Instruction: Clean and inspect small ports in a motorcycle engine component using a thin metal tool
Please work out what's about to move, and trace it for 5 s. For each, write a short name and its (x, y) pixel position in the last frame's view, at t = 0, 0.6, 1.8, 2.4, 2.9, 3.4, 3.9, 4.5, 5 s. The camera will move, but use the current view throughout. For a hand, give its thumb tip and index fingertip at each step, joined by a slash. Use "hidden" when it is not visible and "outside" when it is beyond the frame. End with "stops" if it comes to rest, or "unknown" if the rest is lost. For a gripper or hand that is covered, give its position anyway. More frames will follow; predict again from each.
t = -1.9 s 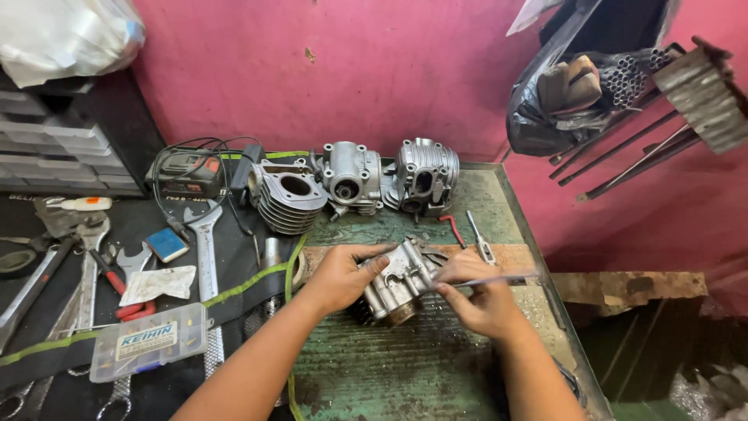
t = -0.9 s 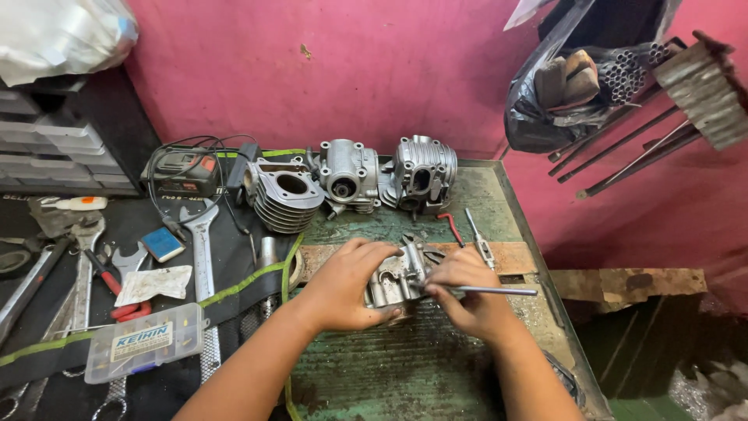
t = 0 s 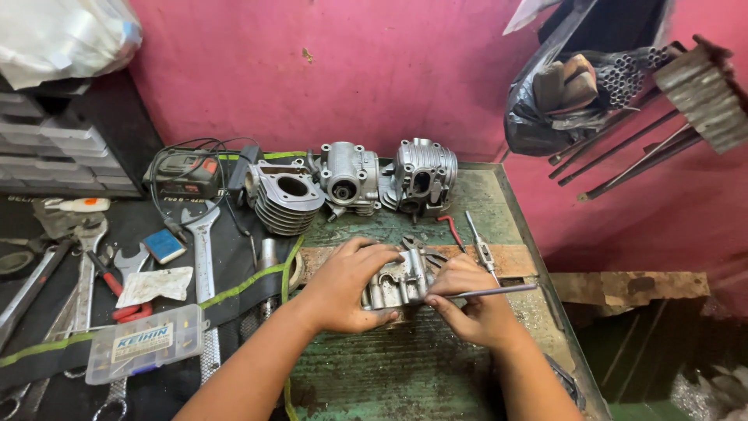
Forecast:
right hand: (425, 297)/(426, 301) (426, 292)/(423, 290) (432, 286)/(428, 288) (421, 289)/(421, 288) (422, 283)/(420, 285) (434, 285)/(428, 284) (430, 283)/(428, 287) (417, 287)/(416, 287) (420, 288)/(418, 288)

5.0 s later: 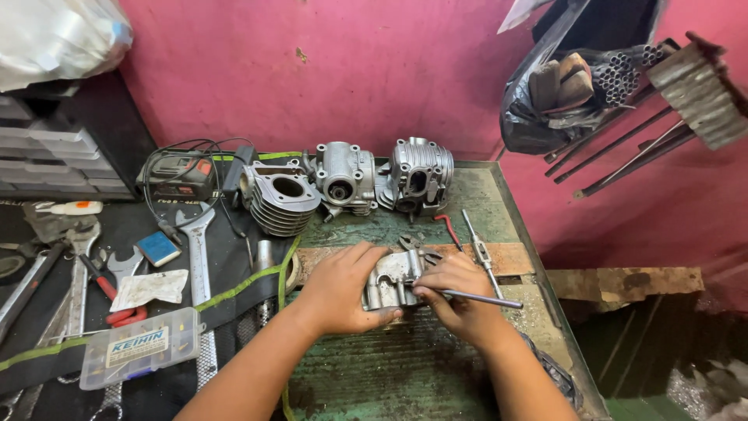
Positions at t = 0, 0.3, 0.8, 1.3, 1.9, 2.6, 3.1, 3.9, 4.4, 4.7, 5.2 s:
long thin metal rod tool: (465, 295) (465, 293) (461, 295) (456, 282) (475, 279) (477, 265) (444, 251) (475, 275) (474, 273) (470, 269) (469, 267)
right hand: (417, 290)/(415, 290) (417, 295)/(413, 296) (419, 290)/(418, 293) (417, 292)/(420, 301) (429, 278)/(426, 284) (436, 275)/(434, 291) (447, 277)/(444, 231) (459, 274)/(447, 280) (457, 275)/(447, 271) (449, 274)/(440, 270) (451, 268)/(442, 267)

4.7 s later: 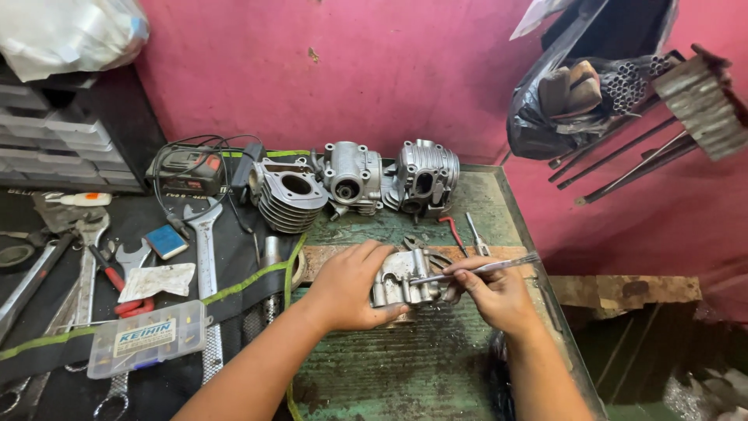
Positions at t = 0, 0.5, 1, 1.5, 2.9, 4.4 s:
long thin metal rod tool: (476, 270) (475, 268) (473, 267) (467, 259) (471, 262) (493, 271)

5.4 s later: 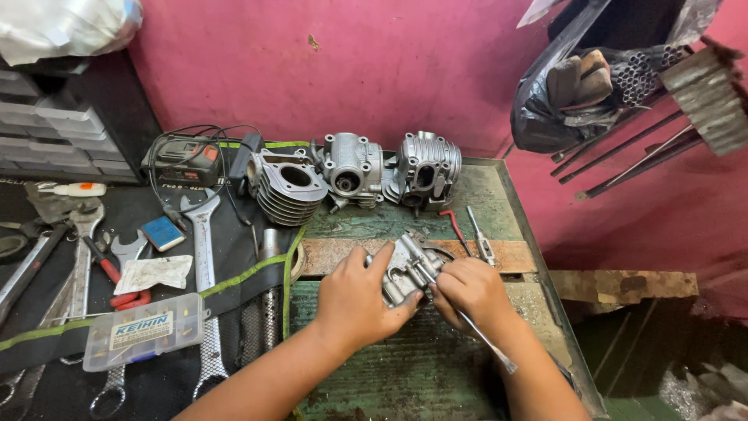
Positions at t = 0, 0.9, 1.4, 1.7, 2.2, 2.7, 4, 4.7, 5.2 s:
silver aluminium engine cylinder block: (402, 270) (403, 268) (402, 269) (402, 273) (402, 270) (404, 273) (421, 310) stops
long thin metal rod tool: (466, 319) (470, 313) (478, 310) (476, 309) (469, 312) (510, 290) (476, 255) (439, 245) (453, 247)
left hand: (418, 296)/(392, 246) (419, 294)/(387, 243) (418, 295)/(388, 243) (418, 300)/(390, 245) (416, 296)/(388, 243) (418, 300)/(392, 245) (413, 342)/(419, 274) (417, 347)/(420, 284) (416, 345)/(421, 281)
right hand: (436, 284)/(450, 294) (430, 277)/(446, 293) (434, 274)/(451, 295) (431, 279)/(451, 299) (428, 276)/(448, 296) (464, 265)/(470, 282) (477, 250)/(465, 256) (433, 258)/(445, 275) (444, 253)/(450, 274)

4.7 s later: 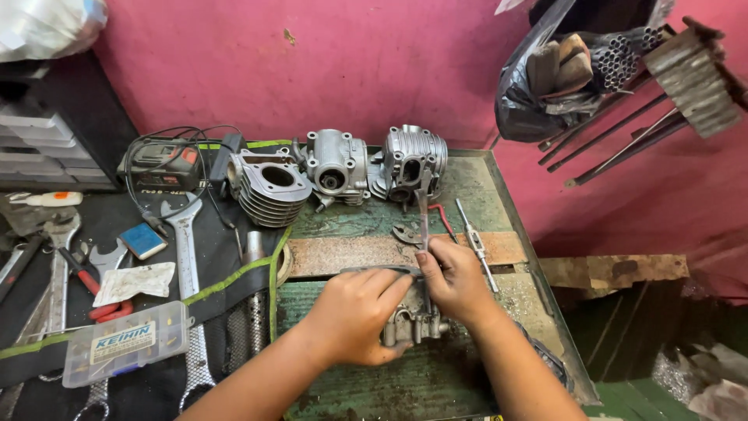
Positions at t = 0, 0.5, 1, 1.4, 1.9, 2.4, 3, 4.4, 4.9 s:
silver aluminium engine cylinder block: (409, 312) (409, 310) (409, 308) (406, 305) (407, 305) (406, 308) (406, 308) (395, 279) (395, 279)
long thin metal rod tool: (425, 240) (439, 241) (438, 237) (425, 237) (442, 242) (435, 252) (458, 259) (489, 262) (479, 280)
left hand: (407, 344)/(407, 280) (405, 342)/(408, 277) (406, 340)/(407, 274) (403, 337)/(402, 271) (406, 336)/(402, 271) (402, 339)/(405, 275) (403, 339)/(404, 273) (412, 308)/(377, 251) (412, 306)/(377, 249)
right hand: (419, 253)/(432, 270) (430, 247)/(438, 269) (430, 244)/(431, 263) (416, 262)/(435, 282) (429, 256)/(425, 267) (416, 283)/(420, 289) (426, 283)/(422, 289) (488, 264)/(469, 272) (433, 275)/(423, 274)

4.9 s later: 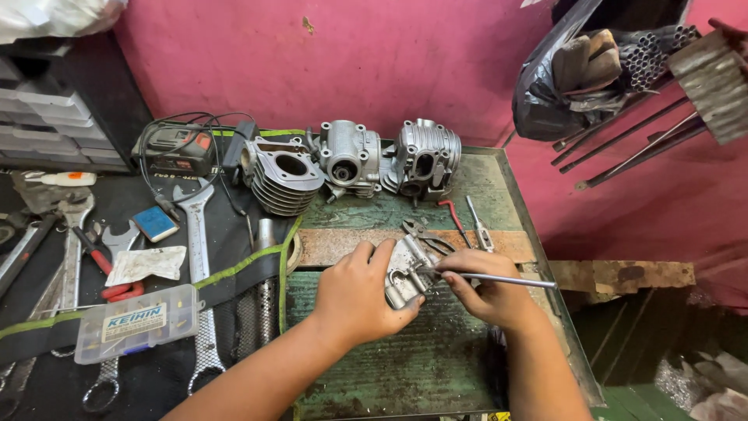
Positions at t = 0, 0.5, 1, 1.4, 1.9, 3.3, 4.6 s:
left hand: (424, 300)/(390, 243) (423, 300)/(391, 243) (423, 303)/(393, 244) (424, 302)/(393, 243) (423, 304)/(392, 242) (418, 308)/(394, 243) (406, 313)/(404, 244)
right hand: (446, 270)/(435, 269) (446, 274)/(439, 279) (442, 267)/(432, 272) (439, 266)/(433, 272) (441, 267)/(432, 271) (433, 273)/(428, 271) (432, 291)/(428, 290)

